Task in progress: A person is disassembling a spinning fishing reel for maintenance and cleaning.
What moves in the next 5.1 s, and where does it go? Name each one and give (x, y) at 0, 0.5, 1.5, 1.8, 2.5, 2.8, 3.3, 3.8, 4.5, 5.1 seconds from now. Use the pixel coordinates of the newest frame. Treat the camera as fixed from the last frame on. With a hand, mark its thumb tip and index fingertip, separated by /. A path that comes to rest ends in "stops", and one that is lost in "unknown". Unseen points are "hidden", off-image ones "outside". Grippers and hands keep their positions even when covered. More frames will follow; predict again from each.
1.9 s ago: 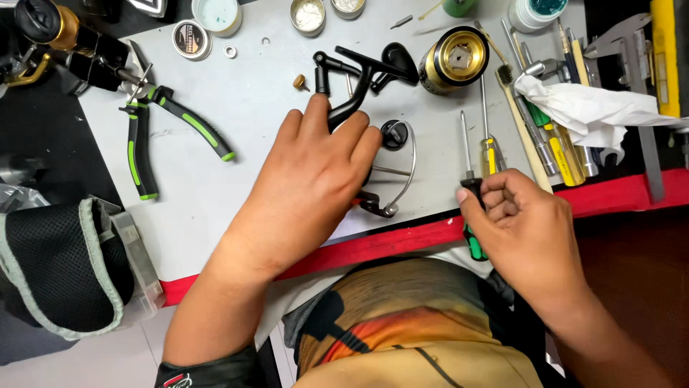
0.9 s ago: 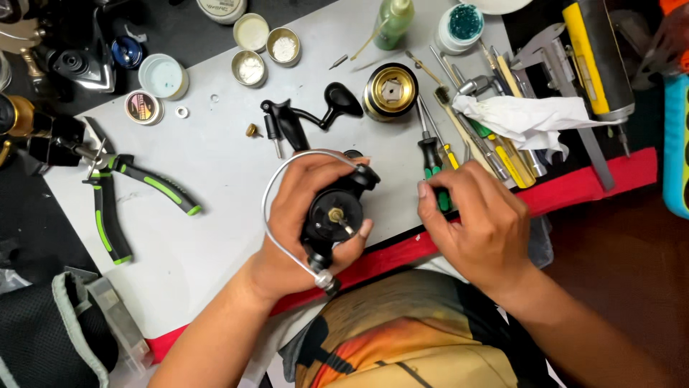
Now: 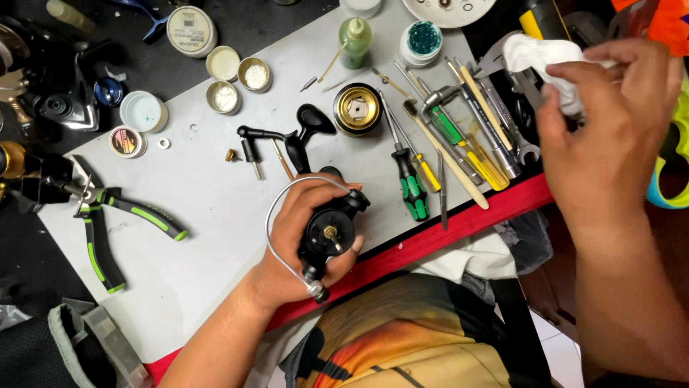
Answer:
black and gold reel body: (318, 210) (335, 204) (333, 198) (308, 204) (257, 210) (265, 213) (241, 217) (269, 223) (258, 221) (250, 206)
black rotor with wire bail: (329, 232) (348, 227) (351, 220) (330, 221) (281, 218) (293, 223) (276, 220) (293, 229) (281, 229) (281, 210)
crumpled white tissue: (549, 63) (562, 69) stops
L-shaped steel socket wrench: (487, 127) (482, 111) (464, 188) (386, 238) (302, 233) (316, 242) (318, 242) (340, 241) (328, 229) (326, 249)
small brass rotor nut: (329, 232) (348, 227) (352, 219) (332, 220) hidden hidden hidden hidden hidden (280, 210)
left hand: (359, 238)/(349, 194) (378, 231)/(364, 189) (378, 225)/(369, 181) (351, 230)/(346, 179) (297, 225)/(279, 178) (303, 228)/(295, 180) (282, 211)/(270, 173) (310, 241)/(306, 183) (302, 242)/(294, 184) (300, 218)/(280, 166)
right hand: (559, 90)/(552, 72) (477, 122)/(489, 115) (479, 194)/(489, 166) (408, 241)/(410, 226) (332, 248)/(327, 230) (343, 252)/(339, 239) (336, 266)/(335, 243) (366, 248)/(350, 218) (359, 236)/(342, 208) (338, 260)/(342, 230)

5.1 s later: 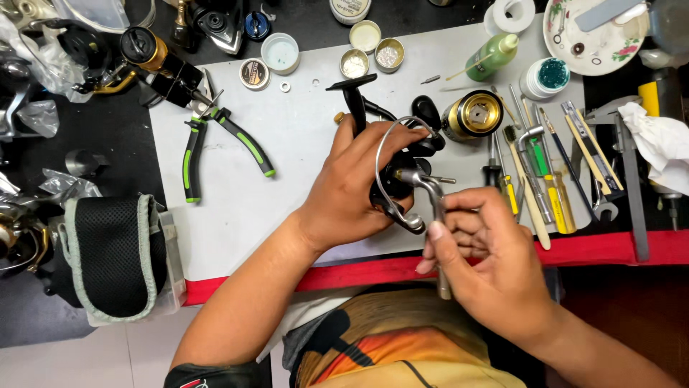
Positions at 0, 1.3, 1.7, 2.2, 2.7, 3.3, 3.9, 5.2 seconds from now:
black and gold reel body: (371, 162) (390, 162) (386, 150) (396, 162) (384, 163) (376, 161) (379, 163) (362, 141)
black rotor with wire bail: (398, 175) (425, 176) (417, 169) (420, 184) (405, 182) (395, 176) (397, 177) (383, 158)
L-shaped steel socket wrench: (438, 221) (483, 224) (590, 174) (585, 157) (554, 155) stops
small brass rotor nut: (397, 175) hidden (414, 169) (414, 185) (405, 185) (397, 174) (401, 177) (471, 178)
left hand: (407, 189)/(422, 135) (424, 182)/(438, 137) (424, 178)/(438, 134) (434, 194)/(441, 152) (422, 199)/(432, 149) (416, 198)/(426, 145) (417, 201)/(429, 150) (417, 171)/(407, 116)
right hand: (436, 237)/(447, 212) (472, 233)/(484, 218) (584, 173)/(586, 159) (580, 157)/(591, 137) (428, 214)/(444, 187) (403, 194)/(406, 175) (404, 192)/(412, 177) (468, 182)/(477, 175)

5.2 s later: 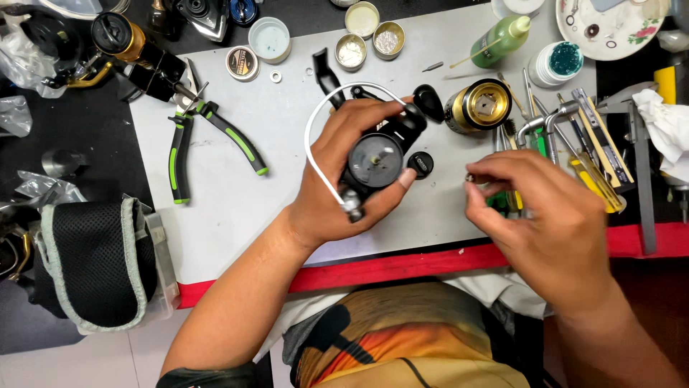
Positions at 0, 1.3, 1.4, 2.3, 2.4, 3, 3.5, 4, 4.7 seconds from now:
black and gold reel body: (353, 140) (346, 141) (327, 127) (296, 198) (324, 204) (444, 236) (461, 225) (462, 231) (474, 239)
black rotor with wire bail: (376, 161) (485, 145) (471, 144) (380, 157) (372, 159) stops
small brass rotor nut: (470, 178) hidden hidden hidden hidden (452, 176) stops
left hand: (412, 171)/(401, 113) (388, 127)/(371, 123) (372, 111)/(349, 109) (311, 263)/(294, 163) (319, 277)/(331, 180) (428, 249)/(474, 210) (441, 211)/(485, 185) (445, 224)/(482, 193) (498, 267)/(499, 206)
right hand: (468, 181)/(477, 174) (481, 188)/(577, 59) (460, 184)/(553, 65) (351, 215)/(376, 120) (398, 222)/(408, 143) (533, 170)/(509, 177) (532, 149)/(515, 155) (516, 149)/(497, 155) (498, 151)/(475, 151)

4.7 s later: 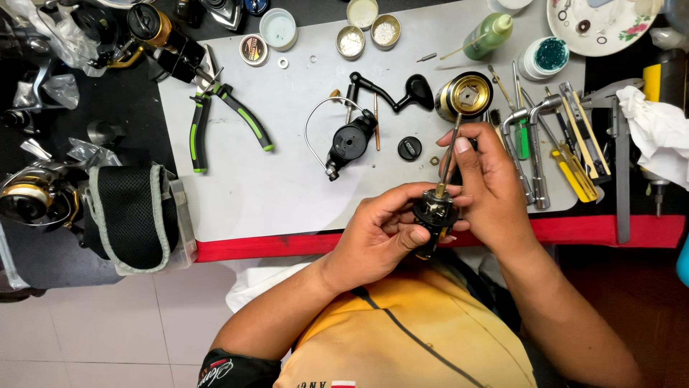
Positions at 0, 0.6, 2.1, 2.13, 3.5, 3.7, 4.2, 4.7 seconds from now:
black and gold reel body: (434, 216) (422, 208) (409, 205) (409, 200) (378, 166) (387, 172) stops
green and black screwdriver: (487, 156) (487, 156) (487, 156) (487, 156) (587, 238) (520, 262) (510, 259) (506, 254)
gold rear reel cover: hidden hidden (412, 236) (412, 231) (394, 184) (403, 193) (403, 194) (409, 194)
left hand: (438, 236)/(453, 188) (400, 201)/(445, 174) (387, 212)/(417, 184) (386, 206)/(415, 179) (361, 171)/(371, 143) (373, 176)/(380, 148) (375, 179)/(380, 153) (388, 181)/(381, 151)
right hand: (466, 140)/(448, 139) (485, 141)/(475, 131) (554, 135)/(547, 129) (547, 142)/(545, 133) (587, 238)/(575, 214) (515, 269)/(519, 241) (500, 266)/(503, 239) (500, 257)/(506, 233)

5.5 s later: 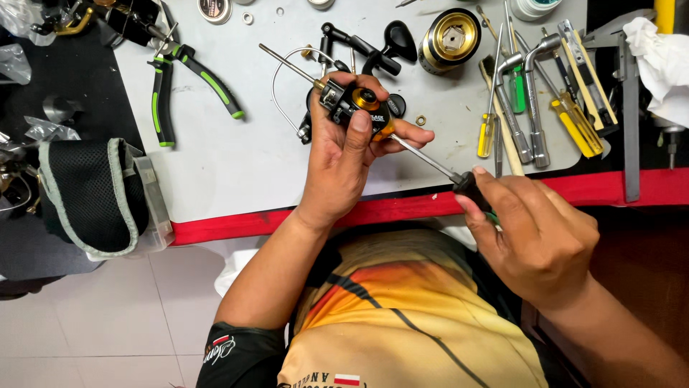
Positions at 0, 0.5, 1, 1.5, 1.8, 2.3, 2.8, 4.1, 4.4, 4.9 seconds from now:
black and gold reel body: (357, 106) (345, 101) (351, 102) (352, 103) (355, 105) (352, 105) (354, 105) (294, 113) (255, 126) (200, 138)
green and black screwdriver: (472, 190) (466, 183) (475, 185) (479, 181) (482, 183) (477, 177) (486, 184) (444, 148) (390, 139) (348, 126)
gold rear reel cover: (384, 129) (373, 124) (380, 125) (382, 124) (384, 125) (381, 125) (384, 124) (330, 129) (293, 138) (242, 147)
left hand: (361, 114)/(357, 87) (344, 108)/(343, 81) (355, 108)/(351, 79) (357, 109)/(351, 81) (362, 111)/(352, 84) (359, 113)/(350, 85) (359, 109)/(352, 81) (299, 121)/(287, 89) (260, 143)/(241, 104) (207, 156)/(175, 102)
right hand: (465, 196)/(479, 175) (448, 182)/(469, 176) (449, 184)/(481, 173) (452, 186)/(485, 165) (455, 184)/(494, 158) (453, 179)/(483, 163) (460, 180)/(491, 167) (412, 142)/(416, 140) (373, 138)/(377, 136) (326, 127)/(323, 96)

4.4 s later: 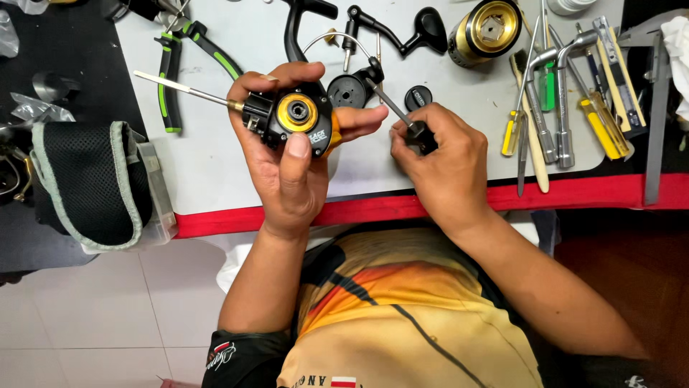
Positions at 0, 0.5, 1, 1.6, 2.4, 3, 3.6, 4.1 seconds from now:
black and gold reel body: (293, 116) (228, 127) (240, 128) (380, 123) (388, 125) (307, 155) (281, 160) (304, 165)
black rotor with wire bail: (348, 93) (338, 93) (331, 79) stops
green and black screwdriver: (420, 135) (380, 120) (376, 122) (459, 173) (495, 175) (465, 121) (414, 70) (404, 55)
gold rear reel cover: (334, 131) (262, 137) (264, 139) (419, 141) (453, 154) (433, 108) (388, 76) (390, 67)
left hand: (301, 135)/(276, 91) (237, 148)/(199, 86) (242, 149)/(212, 78) (378, 141)/(368, 108) (382, 141)/(371, 99) (307, 169)/(292, 131) (279, 174)/(268, 138) (299, 178)/(295, 142)
right hand: (399, 133)/(404, 131) (353, 120)/(353, 86) (342, 112)/(354, 99) (393, 165)/(428, 111) (421, 175)/(466, 141) (420, 131)/(448, 96) (391, 81)/(397, 66) (394, 68)/(416, 86)

